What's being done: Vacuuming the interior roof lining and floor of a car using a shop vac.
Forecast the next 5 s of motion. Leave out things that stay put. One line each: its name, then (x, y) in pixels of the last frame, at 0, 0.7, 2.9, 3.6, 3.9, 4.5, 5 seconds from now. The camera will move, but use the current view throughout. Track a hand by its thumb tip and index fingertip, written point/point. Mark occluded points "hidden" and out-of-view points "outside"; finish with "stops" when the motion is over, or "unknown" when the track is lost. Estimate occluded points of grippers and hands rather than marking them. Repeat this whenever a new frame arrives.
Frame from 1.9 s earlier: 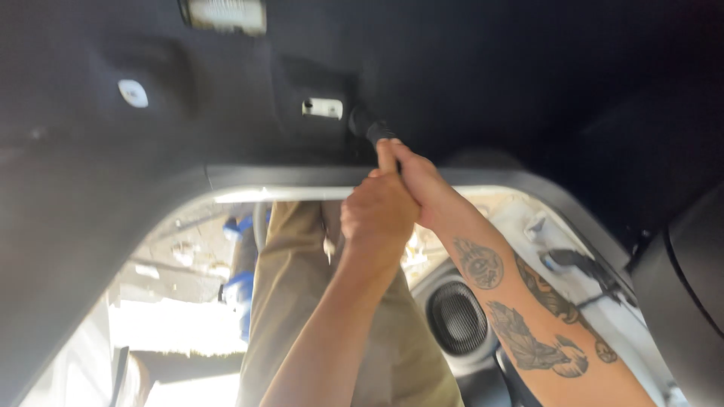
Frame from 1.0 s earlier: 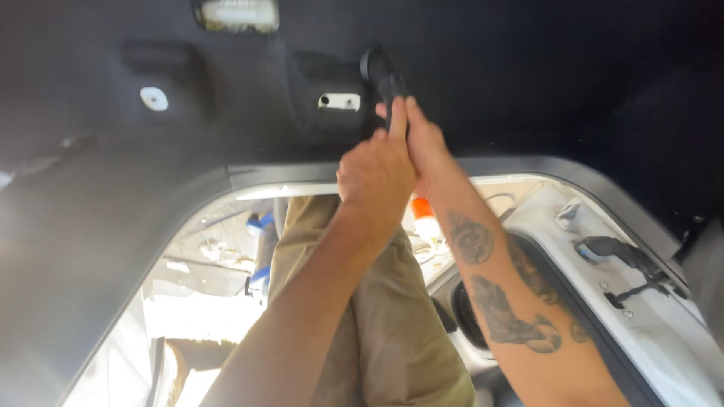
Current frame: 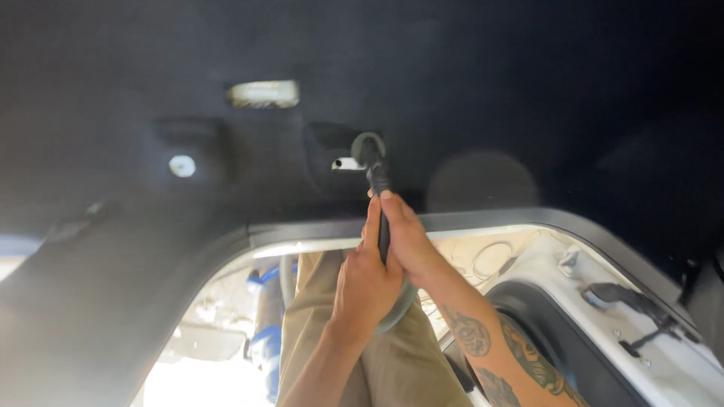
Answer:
gray vacuum hose with round brush nozzle: (380, 188) (269, 44) (317, 74) (285, 100) (377, 111) (342, 141) (405, 147)
left hand: (393, 252)/(376, 201) (310, 100)/(265, 55) (287, 109)/(315, 67) (248, 127)/(280, 91) (340, 111)/(382, 90) (296, 148)/(328, 121) (374, 164)/(397, 129)
right hand: (379, 195)/(360, 196) (273, 50)/(264, 35) (340, 69)/(311, 88) (301, 89)/(265, 124) (392, 88)/(352, 118) (354, 122)/(312, 158) (422, 132)/(391, 158)

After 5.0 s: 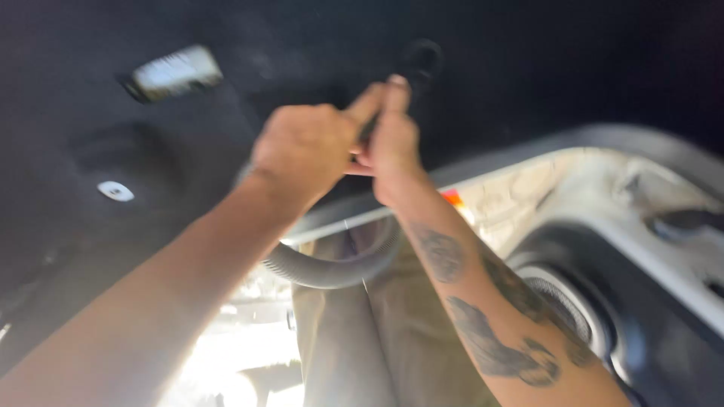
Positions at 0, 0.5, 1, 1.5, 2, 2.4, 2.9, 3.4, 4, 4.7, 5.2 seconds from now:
gray vacuum hose with round brush nozzle: (382, 107) (302, 116) (304, 71) (332, 64) (378, 68) (408, 25) (436, 50) (484, 95) (516, 35) (535, 96) (541, 79)
left hand: (346, 141)/(366, 84) (271, 145)/(292, 81) (276, 109)/(296, 45) (308, 89)/(333, 35) (354, 104)/(371, 29) (374, 46)/outside (403, 58)/(426, 9) (457, 105)/(466, 67) (475, 44)/(487, 18) (497, 106)/(517, 82) (511, 92)/(525, 49)
right hand: (402, 81)/(366, 128) (324, 81)/(295, 141) (330, 26)/(307, 80) (365, 12)/(336, 62) (415, 22)/(372, 80) outside/(399, 42) (477, 7)/(419, 61) (511, 71)/(467, 105) (550, 4)/(504, 50) (557, 77)/(520, 99) (566, 60)/(523, 83)

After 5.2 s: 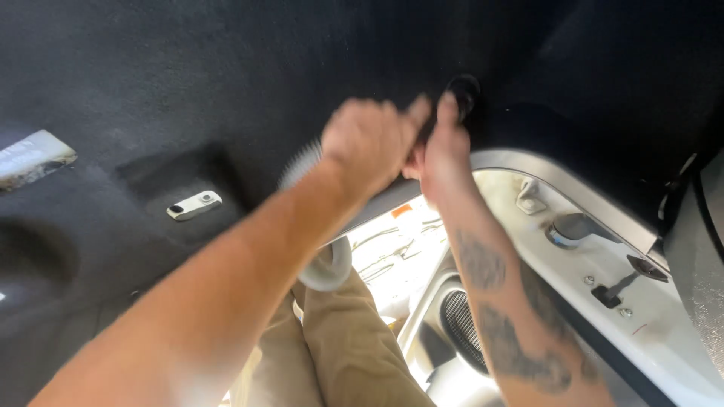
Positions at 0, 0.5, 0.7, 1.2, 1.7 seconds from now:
gray vacuum hose with round brush nozzle: (432, 120) (428, 59) (446, 50) (492, 94) outside
left hand: (402, 139)/(409, 95) (410, 113)/(416, 70) (396, 83)/(394, 83) (454, 120)/(479, 67) (509, 10)/outside
right hand: (452, 100)/(423, 117) (464, 62)/(428, 89) (471, 20)/(442, 67) (516, 72)/(487, 107) outside

